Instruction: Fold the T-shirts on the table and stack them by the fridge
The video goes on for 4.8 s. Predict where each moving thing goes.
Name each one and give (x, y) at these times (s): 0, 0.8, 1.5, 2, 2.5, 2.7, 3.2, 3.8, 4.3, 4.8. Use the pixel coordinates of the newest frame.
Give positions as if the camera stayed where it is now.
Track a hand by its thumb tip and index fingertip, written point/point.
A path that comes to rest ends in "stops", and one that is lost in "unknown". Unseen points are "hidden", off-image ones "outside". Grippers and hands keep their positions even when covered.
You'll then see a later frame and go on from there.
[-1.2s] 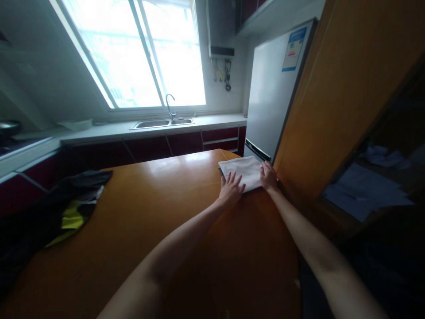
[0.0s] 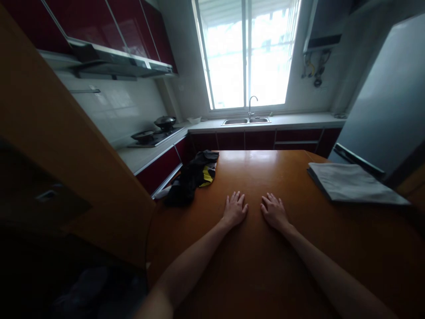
black Nike T-shirt: (188, 180) (188, 180) (192, 178) (193, 176) (218, 184) (225, 187) (246, 191) (258, 196) (257, 198) (255, 197)
left hand: (248, 205)/(245, 195) (248, 206)/(245, 196) (197, 189)/(190, 181) (196, 185)/(195, 183) (250, 203)/(252, 196) (253, 199)/(253, 194) (240, 198)/(240, 193) (238, 200)/(236, 200) (236, 193)/(238, 190) (230, 193)/(230, 184)

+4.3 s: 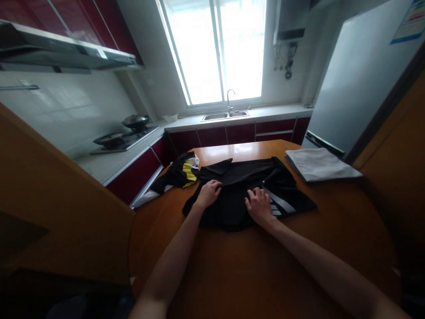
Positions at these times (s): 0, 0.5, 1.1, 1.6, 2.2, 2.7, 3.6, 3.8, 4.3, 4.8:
black Nike T-shirt: (242, 191) (241, 190) (237, 196) (243, 226) (236, 221) (238, 217) (239, 218) (242, 221) (244, 221) (255, 239)
left hand: (222, 189)/(224, 186) (216, 190)/(215, 181) (216, 202)/(210, 192) (215, 223)/(217, 218) (211, 226)/(214, 214) (220, 221)/(220, 209) (208, 252)/(208, 240) (181, 249)/(184, 240) (199, 254)/(202, 239) (223, 279)/(228, 251)
right hand: (248, 199)/(249, 193) (242, 204)/(242, 194) (245, 212)/(243, 201) (283, 202)/(278, 196) (268, 207)/(270, 195) (263, 196)/(261, 186) (286, 234)/(284, 231) (314, 223)/(311, 222) (312, 240)/(303, 226) (325, 277)/(316, 245)

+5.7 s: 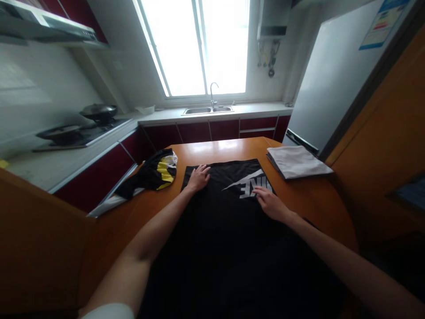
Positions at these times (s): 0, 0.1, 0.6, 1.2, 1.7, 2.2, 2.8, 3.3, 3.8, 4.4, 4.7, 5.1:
black Nike T-shirt: (232, 230) (232, 230) (232, 230) (232, 230) (232, 230) (232, 230) (232, 230) (239, 219) (240, 220) (240, 220) (240, 221) (240, 225)
left hand: (208, 174)/(209, 166) (208, 173)/(207, 166) (206, 169)/(202, 163) (222, 197)/(224, 184) (227, 249)/(231, 225) (224, 269)/(229, 242) (174, 228)/(174, 214) (132, 253)/(125, 252) (130, 260)/(126, 258) (134, 258)/(129, 263) (132, 256)/(126, 253) (185, 232)/(186, 220)
right hand: (257, 196)/(250, 191) (256, 181)/(251, 177) (247, 162)/(251, 157) (239, 182)/(236, 174) (253, 231)/(247, 213) (260, 257)/(250, 236) (242, 242)/(234, 223) (197, 253)/(189, 251) (207, 235)/(200, 239) (208, 233)/(203, 238) (210, 232)/(204, 236) (211, 225)/(204, 220)

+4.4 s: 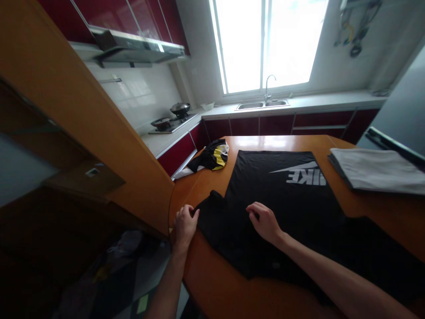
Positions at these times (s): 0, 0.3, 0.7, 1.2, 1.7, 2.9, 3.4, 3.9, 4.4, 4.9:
left hand: (196, 209)/(194, 211) (197, 207)/(193, 204) (236, 201)/(236, 193) (231, 195)/(231, 193) (232, 197)/(231, 195) (232, 194)/(241, 196) (231, 197)/(235, 196) (229, 195)/(228, 197) (230, 208)/(230, 204) (231, 212)/(231, 203)
right hand: (251, 211)/(246, 213) (253, 210)/(247, 212) (255, 204)/(249, 199) (248, 213)/(243, 213) (243, 226)/(242, 230) (244, 220)/(240, 217) (244, 224)/(235, 220) (244, 230)/(248, 231) (248, 227)/(254, 232) (250, 224)/(256, 230)

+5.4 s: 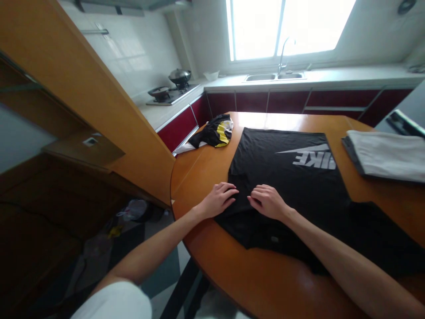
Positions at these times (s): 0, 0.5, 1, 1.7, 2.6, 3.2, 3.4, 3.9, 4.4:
black Nike T-shirt: (286, 190) (291, 189) (292, 185) (292, 185) (292, 185) (273, 182) (273, 184) (289, 183) (280, 184)
left hand: (235, 197)/(240, 191) (238, 206)/(243, 190) (245, 188)/(246, 174) (254, 175)/(258, 166) stops
right hand: (249, 197)/(256, 204) (250, 195)/(256, 203) (256, 189)/(250, 189) (262, 182)/(258, 184) (318, 175)/(308, 174) (417, 241)/(423, 243) (411, 243)/(417, 246) (374, 213)/(375, 210) (355, 192)/(343, 187)

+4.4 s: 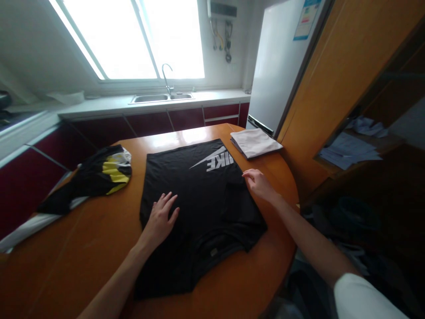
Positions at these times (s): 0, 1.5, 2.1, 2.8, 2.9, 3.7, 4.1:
left hand: (177, 207)/(178, 196) (224, 216)/(232, 212) (235, 201)/(243, 201) (247, 196)/(250, 185) (249, 198)/(250, 185) (157, 196)/(161, 187) (156, 210)/(160, 205)
right hand: (246, 177)/(240, 178) (268, 227)/(263, 227) (271, 220)/(268, 217) (271, 225)/(264, 208) (264, 233)/(260, 212) (237, 196)/(236, 181) (227, 199)/(229, 182)

